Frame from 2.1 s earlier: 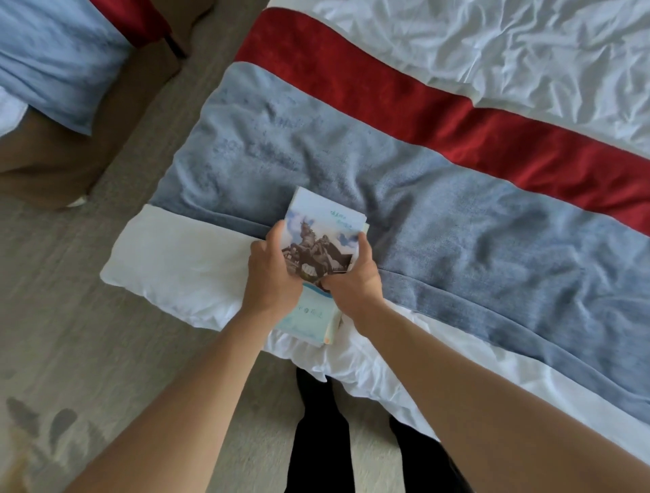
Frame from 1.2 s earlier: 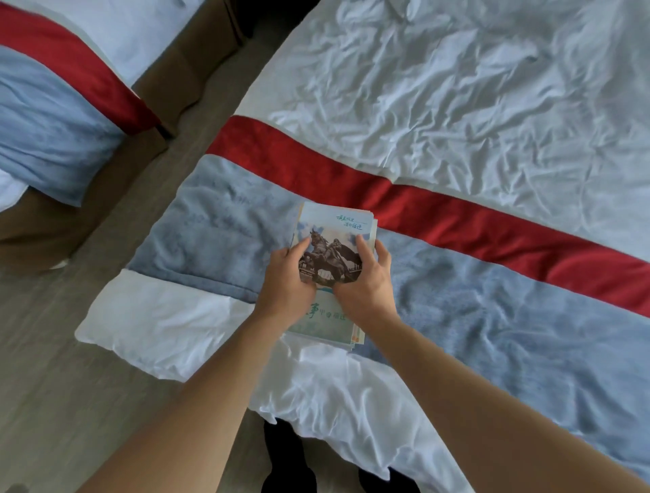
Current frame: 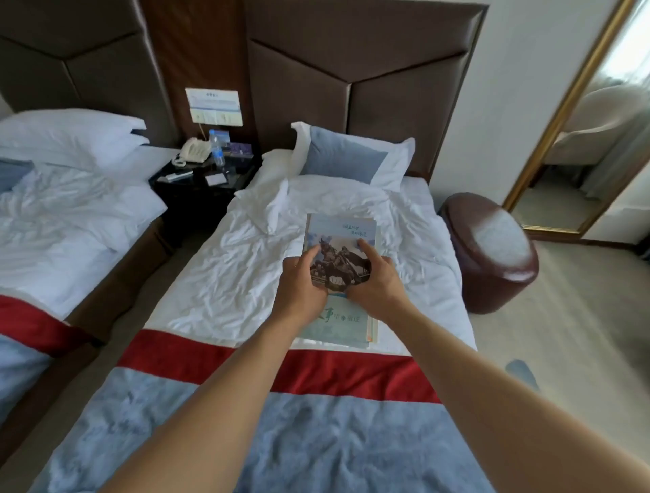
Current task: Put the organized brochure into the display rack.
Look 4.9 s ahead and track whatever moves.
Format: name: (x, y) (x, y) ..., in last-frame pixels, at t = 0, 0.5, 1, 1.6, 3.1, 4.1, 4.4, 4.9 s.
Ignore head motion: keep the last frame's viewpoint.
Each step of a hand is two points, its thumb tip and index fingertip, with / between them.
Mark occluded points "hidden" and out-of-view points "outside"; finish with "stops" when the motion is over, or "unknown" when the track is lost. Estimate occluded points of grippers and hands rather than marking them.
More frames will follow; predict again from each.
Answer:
brochures with horse statue photo cover: (338, 280) (405, 257) outside hidden hidden outside outside outside
left hand: (322, 286)/(317, 246) (393, 261)/(397, 219) outside unknown
right hand: (348, 288)/(361, 239) (420, 270)/(447, 219) outside unknown

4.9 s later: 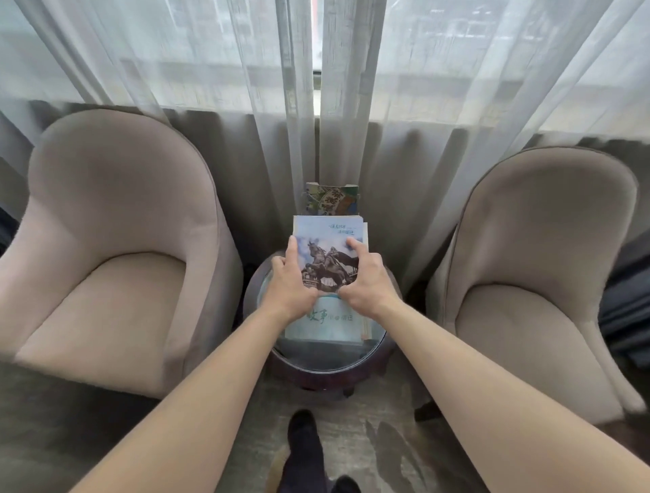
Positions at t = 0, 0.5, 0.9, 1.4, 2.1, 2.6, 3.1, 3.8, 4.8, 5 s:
brochures with horse statue photo cover: (327, 278) (326, 300) (324, 316) (325, 313) (335, 324) (329, 271) (335, 274) (332, 206) (333, 232) (332, 225)
left hand: (332, 286)/(293, 235) (322, 298)/(306, 265) (315, 318)/(304, 287) (320, 316)/(305, 294) (322, 311)/(315, 303) (313, 266)/(303, 252) (321, 274)/(308, 258) (322, 206)/(309, 189) (322, 234)/(305, 219) (318, 237)/(302, 223)
right hand: (339, 287)/(349, 238) (331, 301)/(339, 269) (330, 319)/(336, 291) (333, 314)/(342, 304) (349, 316)/(350, 310) (344, 267)/(345, 264) (344, 274)/(349, 265) (345, 204)/(350, 191) (344, 233)/(346, 215) (345, 234)/(351, 216)

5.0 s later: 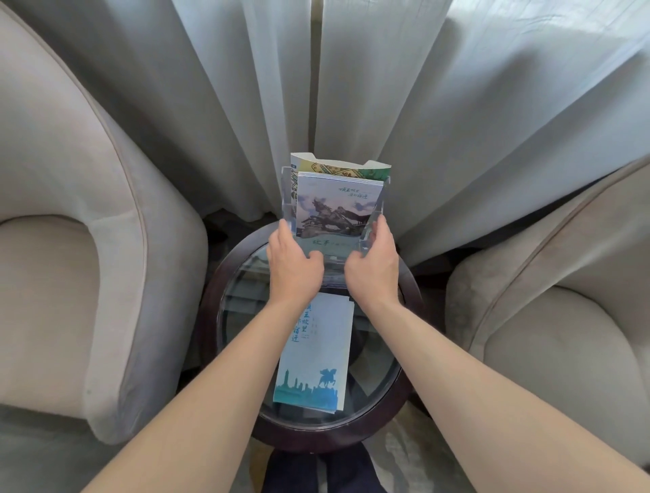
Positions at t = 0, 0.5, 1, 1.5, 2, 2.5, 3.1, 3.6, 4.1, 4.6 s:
brochures with horse statue photo cover: (335, 219) (336, 200) stops
white brochures with teal skyline cover: (317, 351) (317, 351) (318, 353) (319, 354) (323, 354) (325, 350) (329, 286) (333, 233) (321, 222) (334, 245)
left hand: (311, 252)/(285, 221) (304, 339)/(285, 319) (307, 349)/(295, 344) (301, 344)/(298, 340) (307, 346)/(300, 337) (300, 345)/(299, 330) (289, 275)/(292, 270) (289, 224)/(295, 222) (282, 219)/(286, 218) (292, 240)/(290, 233)
right hand: (357, 253)/(371, 217) (350, 335)/(356, 311) (341, 354)/(351, 336) (339, 349)/(347, 338) (338, 350)/(350, 341) (345, 345)/(354, 331) (364, 278)/(370, 272) (377, 228)/(377, 228) (365, 221)/(360, 219) (371, 243)/(369, 247)

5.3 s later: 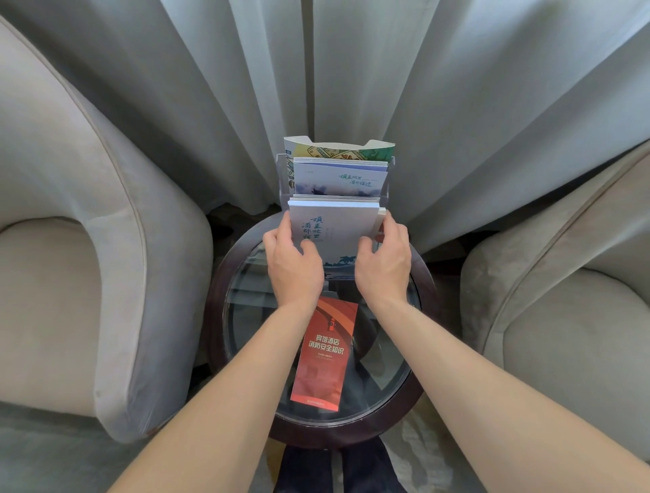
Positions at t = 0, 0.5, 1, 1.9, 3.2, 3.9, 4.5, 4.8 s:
red leaflet: (325, 352) (325, 352) (330, 349) (329, 293) (333, 245) (333, 245) (355, 246) (355, 249)
left hand: (302, 239)/(287, 213) (302, 263)/(295, 245) (319, 344)/(304, 321) (300, 279)/(306, 276) (307, 234)/(286, 216) (317, 246)/(301, 229) (343, 259)/(333, 240) (323, 253)/(292, 227)
right hand: (366, 237)/(378, 214) (370, 274)/(385, 255) (340, 347)/(347, 331) (350, 280)/(344, 283) (366, 247)/(386, 223) (369, 251)/(389, 226) (369, 261)/(380, 236) (382, 254)/(409, 227)

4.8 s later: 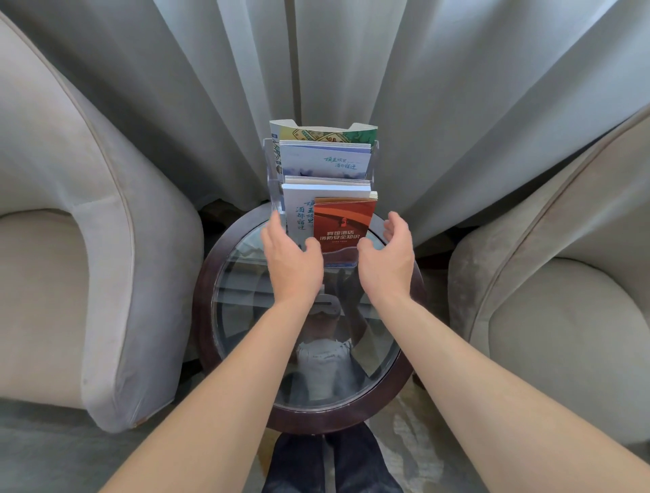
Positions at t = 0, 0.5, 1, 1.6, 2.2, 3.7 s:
brochures with horse statue photo cover: (325, 166) (325, 166) (325, 166) (325, 166) (325, 166) (341, 164)
white brochures with teal skyline cover: (302, 217) (303, 209) (308, 203) (320, 196) (326, 195) (335, 190)
left hand: (308, 237)/(278, 211) (298, 214)/(289, 196) (290, 208)/(289, 200) (293, 193)/(289, 192) (304, 201)/(297, 191) (307, 185)/(305, 163)
right hand: (366, 238)/(392, 212) (358, 216)/(375, 192) (359, 206)/(366, 188) (361, 203)/(366, 190) (359, 210)/(370, 191) (352, 199)/(374, 165)

